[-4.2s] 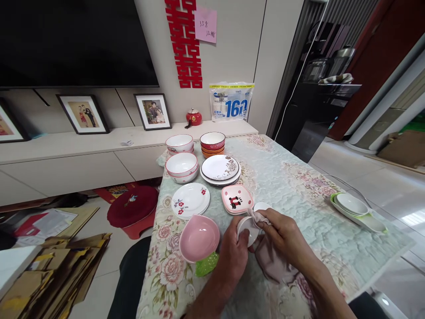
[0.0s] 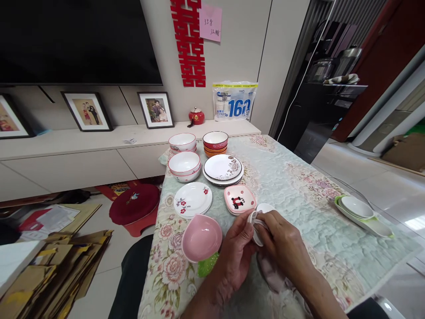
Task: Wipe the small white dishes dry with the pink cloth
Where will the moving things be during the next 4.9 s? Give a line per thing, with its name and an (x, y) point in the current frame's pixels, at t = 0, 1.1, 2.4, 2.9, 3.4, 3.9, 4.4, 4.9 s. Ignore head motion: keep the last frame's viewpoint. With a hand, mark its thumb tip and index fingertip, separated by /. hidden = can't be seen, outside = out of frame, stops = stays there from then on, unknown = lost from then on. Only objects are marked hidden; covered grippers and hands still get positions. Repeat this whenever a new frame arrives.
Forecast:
small white dish: (256, 229) (259, 230) (256, 230) (252, 227) (255, 227) (257, 228) (252, 227) (245, 223)
left hand: (255, 222)/(258, 209) (254, 221)/(261, 213) (259, 229)/(260, 234) (250, 226)/(254, 225) (249, 229)/(255, 231) (248, 230)/(257, 226) (243, 226)/(251, 223) (246, 218)/(250, 226)
right hand: (259, 224)/(256, 226) (267, 217)/(263, 218) (267, 226)/(255, 221) (255, 222)/(258, 235) (262, 223)/(257, 226) (266, 223)/(261, 227) (252, 227)/(256, 241) (252, 250)/(246, 240)

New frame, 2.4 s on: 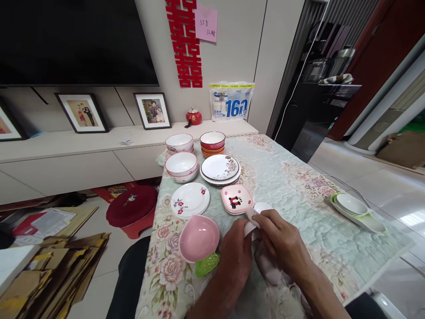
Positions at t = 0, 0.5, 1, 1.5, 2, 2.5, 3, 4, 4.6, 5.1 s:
small white dish: (251, 229) (247, 226) (250, 226) (251, 227) (247, 226) (240, 223) (259, 229) hidden (351, 200) (352, 201)
pink cloth: (270, 265) (267, 267) (267, 266) (269, 266) (268, 270) (264, 270) (273, 267) (277, 257) stops
left hand: (255, 228)/(256, 233) (246, 226)/(250, 224) (245, 228)/(251, 230) (244, 229)/(253, 225) (239, 225)/(247, 223) (242, 217)/(246, 225) (258, 227)/(258, 228) (266, 239)/(262, 235) (263, 239)/(262, 236) (260, 241)/(261, 236)
right hand: (263, 225)/(251, 221) (251, 221)/(254, 234) (258, 222)/(253, 225) (262, 222)/(257, 226) (248, 226)/(252, 240) (249, 249)/(242, 239) (260, 220)/(265, 232) unknown

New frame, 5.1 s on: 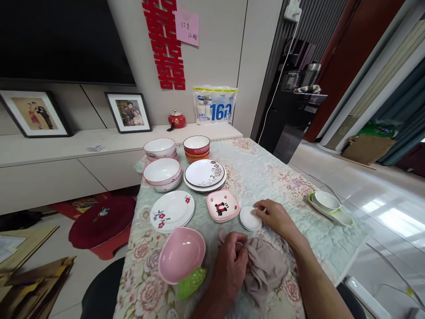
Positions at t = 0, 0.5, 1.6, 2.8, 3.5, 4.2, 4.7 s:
small white dish: (250, 217) (252, 216) (224, 224) (242, 242) (238, 234) stops
left hand: (247, 248)/(248, 242) (249, 246)/(247, 241) (213, 219)/(218, 202) (235, 229)/(244, 224) (241, 234)/(241, 216) (241, 233)/(244, 218) (244, 236)/(240, 217)
right hand: (255, 210)/(253, 209) (257, 207)/(257, 211) (250, 238)/(246, 243) (241, 233)/(235, 236) (241, 229)/(237, 232) (241, 226)/(236, 228) (242, 236)/(241, 241)

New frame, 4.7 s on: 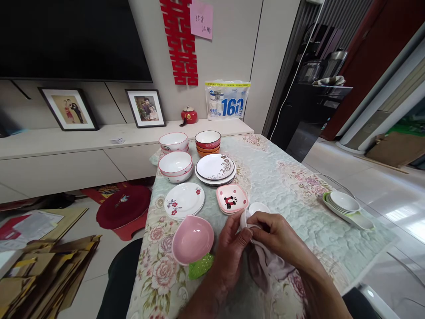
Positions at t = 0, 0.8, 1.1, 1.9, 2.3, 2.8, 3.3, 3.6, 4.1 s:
small white dish: (248, 224) (246, 228) (246, 227) (245, 226) (244, 224) (244, 224) (244, 233) (240, 235) (242, 230)
left hand: (253, 228)/(249, 211) (250, 224)/(249, 212) (247, 222)/(250, 214) (248, 224)/(248, 213) (246, 223)/(247, 211) (251, 228)/(244, 210) (251, 231)/(250, 215) (244, 225)/(245, 213) (239, 223)/(236, 210)
right hand: (250, 229)/(249, 234) (252, 224)/(246, 228) (250, 217)/(245, 220) (249, 217)/(245, 222) (245, 227)/(245, 232) (251, 221)/(251, 228) (256, 210)/(254, 212) (243, 226)/(231, 221) (248, 218)/(238, 216)

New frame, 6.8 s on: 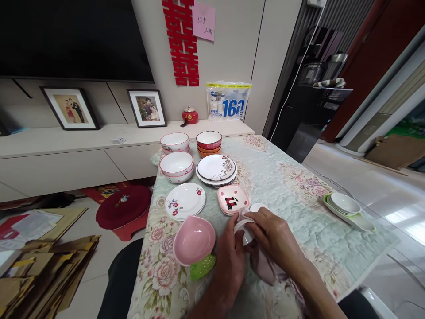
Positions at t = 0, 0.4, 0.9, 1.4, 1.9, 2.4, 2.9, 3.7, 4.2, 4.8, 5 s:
pink cloth: (265, 263) (271, 258) (262, 258) (268, 261) (266, 262) (264, 260) (268, 261) (269, 257) (267, 263) (271, 259) (271, 259)
left hand: (244, 226)/(241, 213) (246, 227)/(243, 218) (248, 221)/(255, 210) (250, 223)/(253, 209) (251, 224)/(251, 210) (254, 227)/(253, 207) (249, 223)/(249, 208) (249, 223)/(252, 210) (250, 224)/(253, 213) (252, 230)/(250, 215) (251, 228)/(251, 217)
right hand: (250, 221)/(243, 219) (258, 215)/(251, 220) (249, 221)/(242, 221) (255, 222)/(248, 215) (253, 220)/(245, 217) (252, 223)/(246, 220) (254, 226)/(248, 232) (263, 216)/(256, 216) (252, 223)/(245, 222) (258, 216)/(252, 214) (257, 217)/(248, 216)

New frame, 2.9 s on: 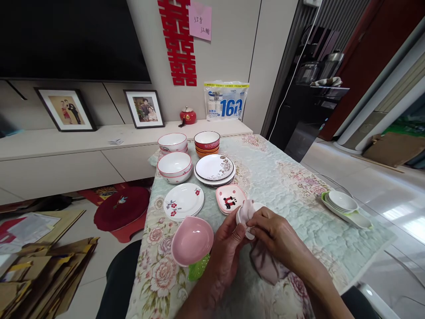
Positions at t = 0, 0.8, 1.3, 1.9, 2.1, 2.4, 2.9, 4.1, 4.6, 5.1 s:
small white dish: (244, 222) (249, 224) (249, 230) (244, 231) (245, 232) (243, 232) (260, 228) (245, 223) (237, 221) (242, 223)
left hand: (247, 222)/(247, 207) (247, 222)/(250, 210) (248, 223)/(251, 212) (250, 229)/(248, 214) (249, 227)/(249, 217) (245, 227)/(239, 212) (257, 236)/(261, 229) (247, 222)/(246, 224) (241, 219)/(240, 222) (243, 221)/(243, 224)
right hand: (252, 226)/(246, 231) (261, 215)/(254, 215) (251, 222)/(243, 222) (256, 215)/(250, 214) (255, 216)/(246, 215) (249, 221)/(238, 220) (260, 214)/(256, 220) (254, 209)/(250, 208) (248, 222)/(247, 224) (251, 216)/(249, 219)

